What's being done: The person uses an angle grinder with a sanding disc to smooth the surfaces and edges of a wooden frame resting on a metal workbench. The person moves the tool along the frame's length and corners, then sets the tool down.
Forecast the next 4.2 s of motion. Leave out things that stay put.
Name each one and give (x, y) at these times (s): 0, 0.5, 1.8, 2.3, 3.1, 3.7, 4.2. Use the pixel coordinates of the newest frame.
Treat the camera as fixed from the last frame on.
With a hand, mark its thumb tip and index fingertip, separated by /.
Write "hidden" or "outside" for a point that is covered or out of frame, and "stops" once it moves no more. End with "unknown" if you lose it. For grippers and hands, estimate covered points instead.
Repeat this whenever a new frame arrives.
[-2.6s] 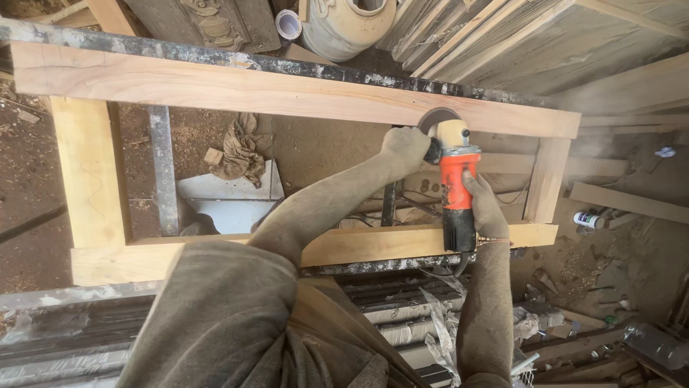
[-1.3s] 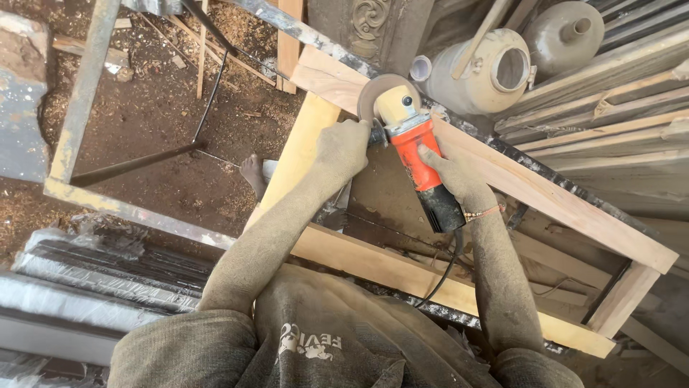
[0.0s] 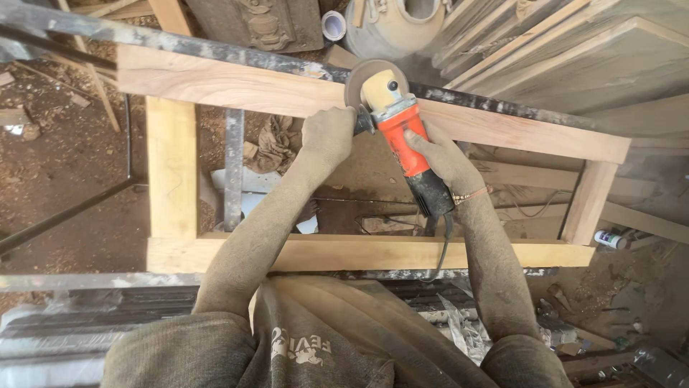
orange and black angle grinder: (404, 136) (215, 101) (156, 93) (181, 101) (159, 112) (189, 135) (196, 140)
left hand: (342, 133)/(345, 123) (170, 126)/(159, 119) (118, 107)/(105, 102) (126, 120)/(124, 106) (112, 136)/(105, 121) (143, 150)/(135, 146) (138, 145)/(138, 141)
right hand: (407, 133)/(397, 129) (203, 100)/(212, 92) (143, 87)/(149, 71) (170, 97)/(175, 83) (152, 115)/(162, 101) (184, 136)/(194, 128) (195, 134)/(201, 124)

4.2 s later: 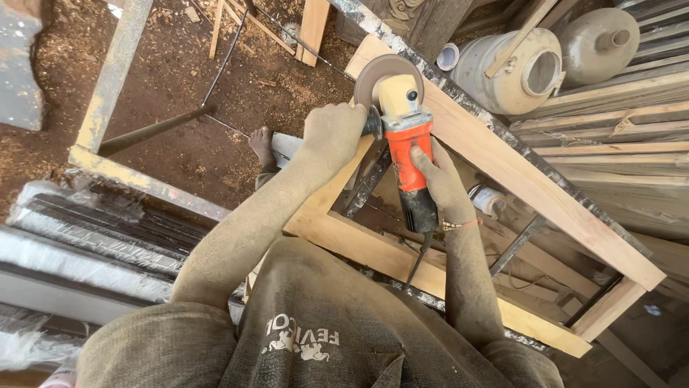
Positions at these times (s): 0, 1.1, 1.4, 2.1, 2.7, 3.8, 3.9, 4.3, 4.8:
orange and black angle grinder: (408, 148) (296, 205) (370, 121) (266, 242) (344, 155) (349, 151) (324, 174) (265, 244) (367, 161)
left hand: (352, 128)/(353, 124) (239, 225)/(239, 211) (300, 110)/(299, 97) (225, 276)/(216, 266) (286, 161)/(280, 148) (279, 164)/(280, 147) (257, 190)/(258, 177) (230, 272)/(222, 267) (331, 157)/(311, 144)
right hand: (418, 146)/(409, 132) (302, 212)/(318, 205) (382, 120)/(366, 115) (265, 250)/(283, 227) (354, 157)/(344, 159) (359, 151)/(347, 150) (333, 177)/(325, 174) (261, 258)/(271, 234) (373, 162)/(374, 160)

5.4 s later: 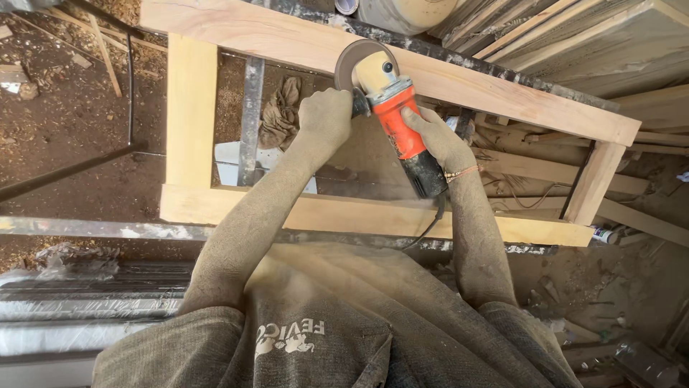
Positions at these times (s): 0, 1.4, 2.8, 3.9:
orange and black angle grinder: (397, 121) (617, 178) (230, 150) (243, 242)
left hand: (337, 118)/(340, 111) (597, 147)/(596, 139) (195, 180)/(183, 175) (233, 284)/(219, 279)
right hand: (405, 110)/(393, 116) (642, 167)/(634, 154) (221, 143)/(227, 152) (246, 246)/(266, 230)

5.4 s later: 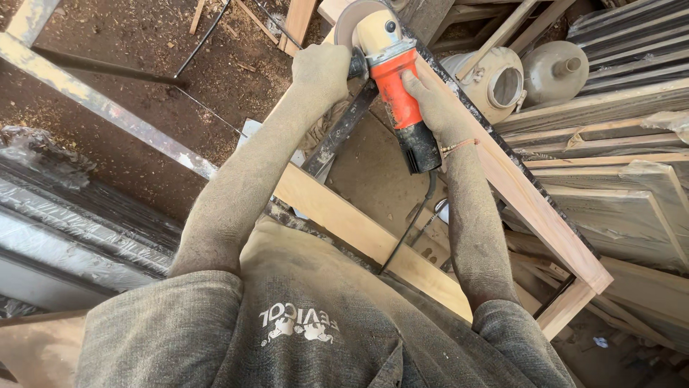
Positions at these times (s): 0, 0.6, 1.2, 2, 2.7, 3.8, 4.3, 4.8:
orange and black angle grinder: (395, 84) (499, 190) (557, 279) (619, 363) (581, 332) (388, 85) (283, 127) (272, 252)
left hand: (336, 85)/(336, 72) (452, 161)/(454, 158) (523, 249)/(524, 245) (592, 325)/(594, 320) (581, 299)/(580, 295) (337, 56)/(335, 45) (218, 133)/(218, 121) (213, 269)/(212, 258)
right hand: (405, 73)/(396, 58) (516, 184)/(495, 179) (575, 277)/(550, 269) (642, 369)/(619, 351) (598, 333)/(580, 318) (407, 75)/(391, 68) (293, 120)/(292, 131) (273, 270)/(293, 248)

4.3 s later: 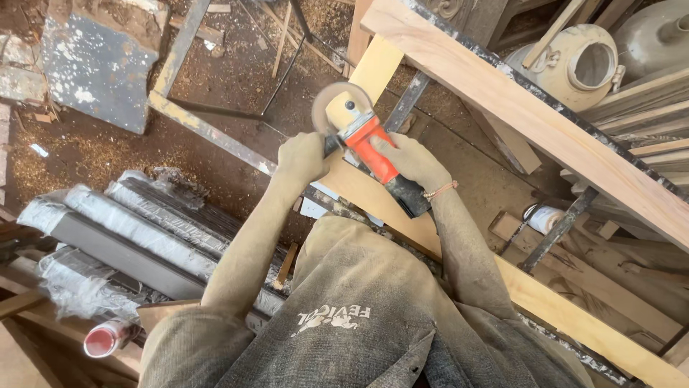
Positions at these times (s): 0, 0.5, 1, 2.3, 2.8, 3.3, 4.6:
orange and black angle grinder: (368, 148) (368, 252) (518, 356) outside outside outside outside
left hand: (320, 160)/(319, 151) (323, 267)/(321, 258) (464, 322)/(468, 316) outside outside outside outside
right hand: (376, 141)/(376, 150) (370, 265)/(385, 249) (534, 369)/(528, 354) outside outside outside outside

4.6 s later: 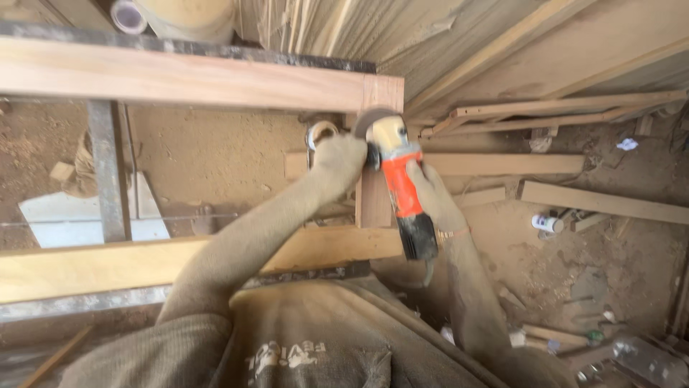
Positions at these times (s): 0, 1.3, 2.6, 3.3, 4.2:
orange and black angle grinder: (402, 181) (400, 221) (396, 289) (420, 191) (403, 349)
left hand: (348, 163)/(351, 161) (344, 206)/(347, 202) (350, 268)/(350, 266) (373, 163)/(376, 156) (362, 331)/(363, 323)
right hand: (412, 164)/(397, 168) (413, 204)/(396, 205) (409, 275)/(397, 268) (440, 181)/(420, 180) (419, 336)/(404, 325)

